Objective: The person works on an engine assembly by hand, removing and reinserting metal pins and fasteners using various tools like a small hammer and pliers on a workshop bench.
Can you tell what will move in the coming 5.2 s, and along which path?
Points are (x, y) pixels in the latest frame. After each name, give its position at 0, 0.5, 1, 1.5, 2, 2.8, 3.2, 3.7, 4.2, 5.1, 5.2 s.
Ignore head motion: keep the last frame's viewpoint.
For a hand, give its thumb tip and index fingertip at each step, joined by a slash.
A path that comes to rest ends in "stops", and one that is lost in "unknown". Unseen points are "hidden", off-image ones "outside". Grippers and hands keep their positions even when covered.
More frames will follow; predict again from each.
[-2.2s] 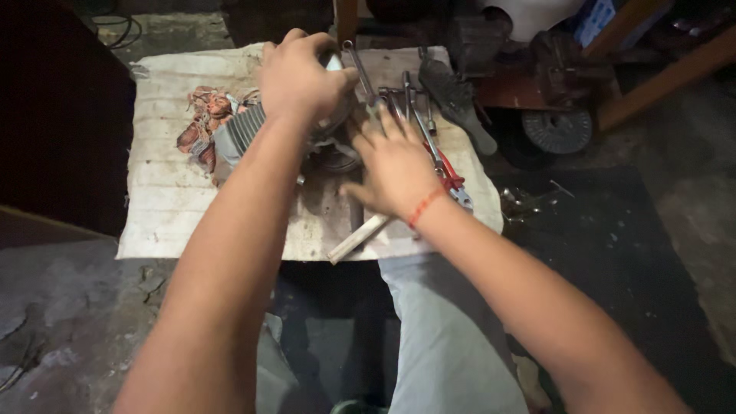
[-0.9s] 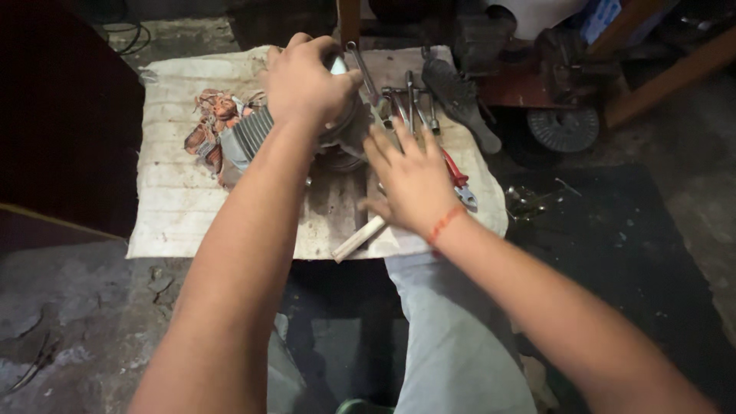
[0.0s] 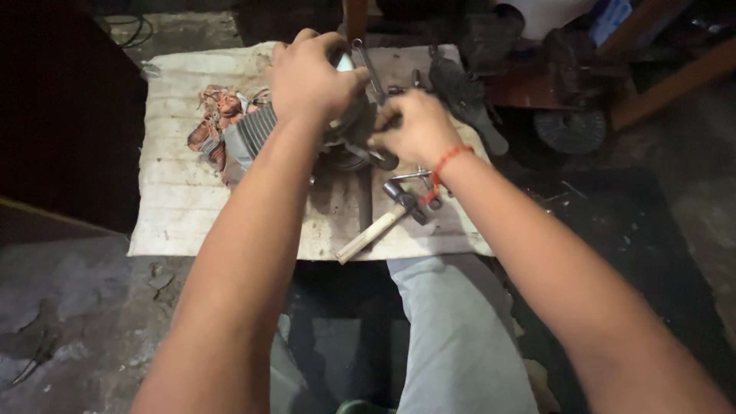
left hand: (365, 77)/(344, 45) (363, 78)/(344, 49) (364, 78)/(346, 45) (368, 82)/(349, 53) (369, 77)/(348, 44) (366, 78)/(345, 46) (370, 81)/(349, 50) (364, 80)/(348, 44) (365, 78)/(347, 44) (359, 62)/(334, 32) (357, 61)/(334, 36)
right hand: (374, 145)/(385, 128) (374, 121)/(383, 97) (376, 111)/(381, 88) (379, 104)/(380, 84) (373, 119)/(377, 95) (378, 110)/(377, 91) (380, 124)/(388, 103) (376, 100)/(382, 77) (376, 126)/(387, 100) (391, 179)/(387, 162) (376, 179)/(374, 165)

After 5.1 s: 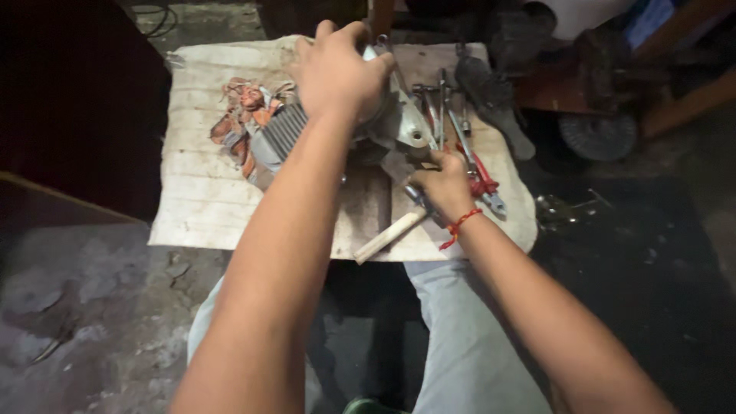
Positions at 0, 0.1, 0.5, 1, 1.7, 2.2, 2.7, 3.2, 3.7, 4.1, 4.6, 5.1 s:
metal engine assembly with finned cylinder: (339, 117) (337, 116) (337, 118) (335, 116) (338, 111) (341, 105) (329, 114) (320, 120) (317, 129) stops
left hand: (389, 60)/(366, 28) (388, 59)/(365, 32) (387, 58)/(363, 28) (382, 58)/(359, 33) (388, 54)/(365, 19) (381, 37)/(369, 34) (319, 68)/(320, 54) (303, 107)/(301, 80) (365, 238)/(365, 209) (379, 192)/(354, 157) (391, 179)/(351, 150) (392, 185)/(353, 151)
right hand: (411, 180)/(408, 162) (397, 180)/(394, 165) (370, 194)/(371, 165) (344, 185)/(354, 170) (371, 177)/(363, 166) (378, 171)/(367, 162) (377, 174)/(376, 154) (383, 164)/(381, 139) (386, 169)/(394, 141) (383, 170)/(379, 155) (402, 171)/(401, 127) (406, 177)/(396, 130)

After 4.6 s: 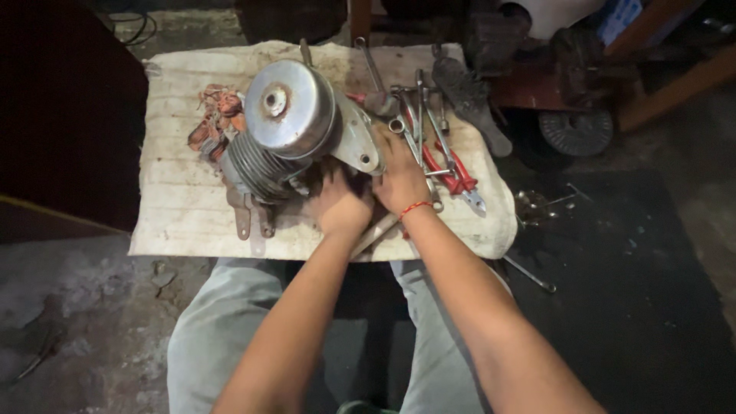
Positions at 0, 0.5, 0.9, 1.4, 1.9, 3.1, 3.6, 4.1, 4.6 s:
left hand: (368, 182)/(328, 155) (370, 188)/(330, 156) (373, 186)/(327, 153) (374, 179)/(329, 149) (366, 191)/(322, 154) (376, 189)/(321, 150) (372, 194)/(328, 157) (369, 170)/(338, 153) (373, 180)/(342, 167)
right hand: (379, 174)/(374, 130) (383, 180)/(370, 134) (382, 179)/(368, 137) (387, 175)/(370, 129) (370, 176)/(373, 130) (381, 173)/(377, 135) (380, 177)/(375, 148) (382, 179)/(374, 127) (386, 174)/(377, 129)

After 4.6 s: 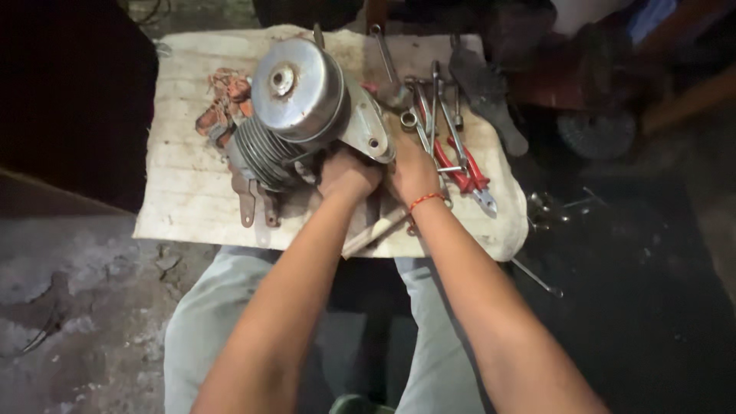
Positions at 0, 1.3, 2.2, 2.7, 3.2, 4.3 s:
left hand: (383, 163)/(352, 148) (380, 162)/(348, 142) (359, 203)/(352, 159) (350, 173)/(350, 161) (370, 163)/(375, 139) (329, 43)/(314, 34)
right hand: (397, 157)/(390, 109) (396, 156)/(390, 105) (392, 158)/(388, 135) (380, 170)/(380, 150) (385, 158)/(390, 145) (399, 132)/(383, 135)

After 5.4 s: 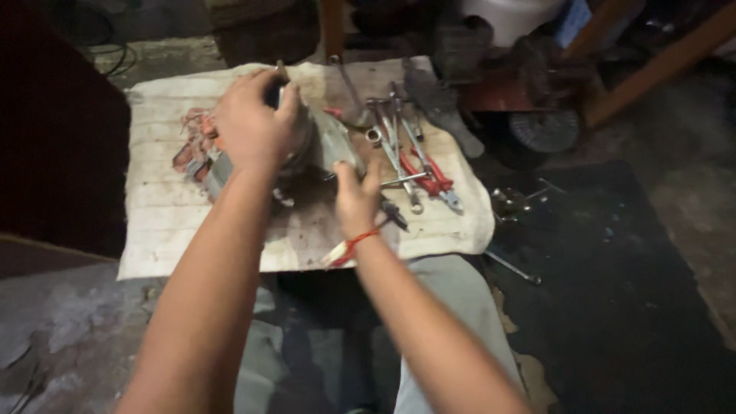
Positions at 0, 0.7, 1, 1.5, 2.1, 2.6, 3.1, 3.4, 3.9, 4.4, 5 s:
dark flat sole-shaped plate: (442, 110) (442, 110) (442, 110) (442, 110) (442, 110) (442, 110) (433, 104) (434, 101) (367, 107) (339, 109) (339, 109)
silver socket wrench: (411, 136) (411, 136) (411, 136) (411, 136) (411, 136) (411, 136) (411, 136) (411, 136) (411, 136) (411, 136) (403, 116)
left hand: (295, 89)/(281, 81) (296, 90)/(282, 83) (293, 90)/(280, 81) (291, 89)/(280, 82) (289, 88)/(278, 81) (288, 87)/(279, 81) (286, 86)/(277, 79) (283, 83)/(276, 76) (287, 90)/(278, 81) (281, 87)/(276, 78) (279, 87)/(276, 80)
right hand: (339, 165)/(357, 144) (342, 166)/(358, 160) (340, 168)/(361, 156) (338, 165)/(357, 147) (388, 170)/(388, 161) (328, 196)/(330, 191) (449, 141)/(462, 118) (459, 132)/(463, 132) (405, 109)/(398, 112) (394, 171)/(423, 134) (418, 130)/(420, 117)

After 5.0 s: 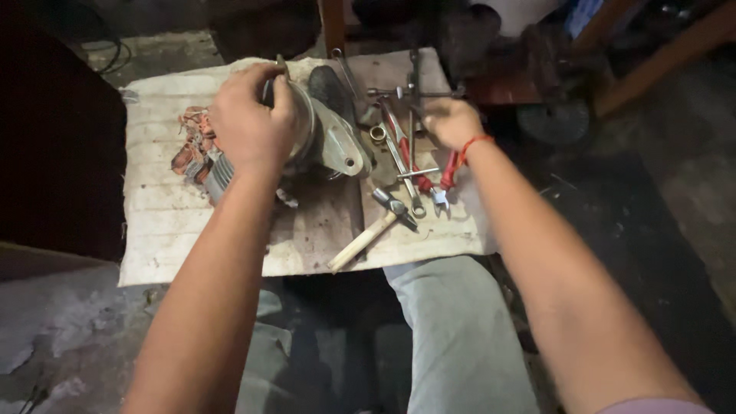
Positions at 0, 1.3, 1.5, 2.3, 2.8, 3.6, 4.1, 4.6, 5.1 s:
metal engine assembly with finned cylinder: (287, 139) (295, 134) (296, 135) (293, 134) (293, 149) (267, 192) (278, 157) (274, 143) (273, 144)
short silver metal pin: hidden hidden hidden hidden hidden hidden (415, 115) (340, 94) (341, 95)
silver socket wrench: (414, 106) (416, 122) (416, 122) (416, 122) (416, 122) (416, 122) (416, 122) hidden hidden
left hand: (282, 77)/(278, 69) (283, 73)/(280, 63) (280, 74)/(278, 67) (279, 72)/(279, 65) (287, 87)/(284, 76) (262, 133)/(265, 107) (294, 93)/(285, 79) (323, 111)/(314, 87) (318, 109)/(317, 90)
right hand: (427, 120)/(429, 106) (360, 150)/(385, 127) (372, 152)/(382, 132) (352, 172)/(362, 143) (494, 155)/(492, 151) (542, 171)/(545, 162) (436, 99)/(441, 83) (359, 89)/(367, 79) (367, 91)/(359, 110)

